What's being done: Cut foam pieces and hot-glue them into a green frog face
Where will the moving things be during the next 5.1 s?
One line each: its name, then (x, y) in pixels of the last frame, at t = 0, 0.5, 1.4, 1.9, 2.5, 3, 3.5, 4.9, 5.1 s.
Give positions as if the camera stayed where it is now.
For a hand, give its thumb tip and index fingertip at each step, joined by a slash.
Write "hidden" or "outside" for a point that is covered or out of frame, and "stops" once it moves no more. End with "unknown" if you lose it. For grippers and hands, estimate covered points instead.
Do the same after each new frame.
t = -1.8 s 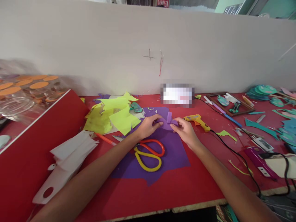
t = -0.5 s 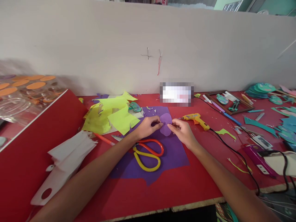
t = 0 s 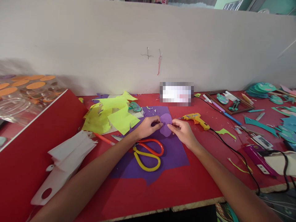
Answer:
purple and yellow foam frog face: (166, 125) (166, 125) (173, 118) (168, 115) (159, 110) (167, 118) (166, 121) (167, 124) (166, 124)
left hand: (164, 124)/(160, 127) (164, 123)/(160, 127) (157, 113)/(159, 111) (162, 120)/(160, 123) (155, 114)/(153, 118) (159, 117)/(155, 122) (160, 119)/(156, 123) (163, 123)/(161, 125) (162, 122)/(159, 125)
right hand: (168, 124)/(173, 129) (168, 124)/(172, 129) (173, 121)/(173, 120) (173, 121)/(169, 118) (173, 120)/(175, 116) (178, 117)/(179, 118) (174, 118)/(176, 116) (171, 122)/(173, 126) (170, 121)/(171, 123)

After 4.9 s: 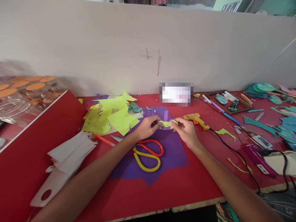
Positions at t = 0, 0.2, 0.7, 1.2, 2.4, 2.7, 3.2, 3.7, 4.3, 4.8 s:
purple and yellow foam frog face: (167, 125) (166, 124) (167, 123) (168, 121) (162, 119) (162, 119) (160, 118) (163, 119) stops
left hand: (163, 123)/(160, 125) (162, 123)/(159, 126) (161, 119)/(158, 125) (160, 119)/(156, 125) (155, 116)/(156, 120) (155, 116)/(155, 120) (153, 115)/(154, 119) (157, 116)/(156, 120) stops
right hand: (171, 122)/(172, 126) (170, 122)/(171, 123) (168, 125)/(169, 125) (169, 123)/(171, 124) (176, 120)/(175, 120) (177, 120)/(175, 120) (174, 120)/(177, 121) (176, 118)/(180, 128) (177, 118)/(181, 130) (174, 121)/(173, 121)

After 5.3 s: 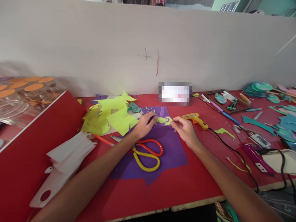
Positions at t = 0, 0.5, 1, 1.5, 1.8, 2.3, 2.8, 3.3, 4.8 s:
purple and yellow foam frog face: (163, 121) (164, 119) (164, 119) (165, 118) (168, 118) (169, 119) (169, 119) (169, 118) (107, 94)
teal foam frog face: (133, 108) (134, 106) (135, 106) (143, 105) (156, 107) (159, 110) (158, 111) hidden (159, 120)
left hand: (157, 116)/(157, 120) (140, 113)/(141, 111) (135, 111)/(132, 107) (139, 109)/(139, 105) (151, 109)/(148, 110) (152, 113)/(151, 114) (152, 113)/(151, 114) (160, 116)/(159, 120) (152, 120)/(154, 121)
right hand: (171, 121)/(172, 123) (173, 120)/(174, 122) (174, 119)/(174, 122) (174, 118)/(175, 121) (177, 116)/(178, 120) (177, 116)/(178, 120) (177, 117)/(178, 120) (178, 116)/(179, 119) (173, 121)/(171, 123)

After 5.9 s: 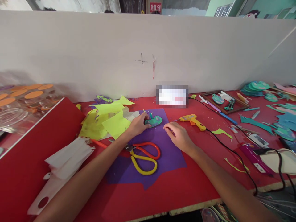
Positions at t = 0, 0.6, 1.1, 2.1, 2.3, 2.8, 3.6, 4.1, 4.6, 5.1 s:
teal foam frog face: (154, 121) (170, 136) (164, 150) (163, 149) (163, 149) (163, 149) (164, 151) (162, 137) (141, 122) (142, 122)
left hand: (150, 124)/(148, 119) (152, 135)/(157, 121) (152, 126)/(154, 128) (146, 113)/(145, 107) (154, 124)/(158, 117) (147, 115)/(147, 109) (173, 120)/(173, 121) (146, 114)/(150, 112) (134, 120)/(137, 116) (137, 125)/(140, 121)
right hand: (167, 128)/(164, 130) (170, 127)/(170, 130) (163, 142)/(163, 144) (162, 141)/(162, 143) (162, 141)/(162, 143) (163, 141)/(163, 143) (164, 143)/(162, 145) (164, 129)/(163, 132) (174, 112)/(170, 105) (166, 108)/(166, 102)

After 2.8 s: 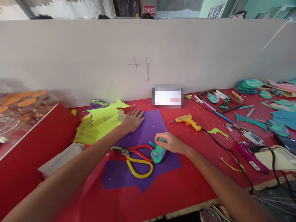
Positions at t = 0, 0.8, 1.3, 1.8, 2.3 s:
teal foam frog face: (159, 152) (160, 153) (158, 139) (137, 125) (138, 125)
left hand: (142, 118)/(143, 111) (169, 122)/(169, 123) (141, 117)/(146, 115) (130, 123)/(132, 119) (132, 129)/(136, 124)
right hand: (158, 143)/(158, 145) (160, 145)/(157, 147) (159, 132)/(159, 134) (168, 114)/(165, 107) (161, 110)/(161, 104)

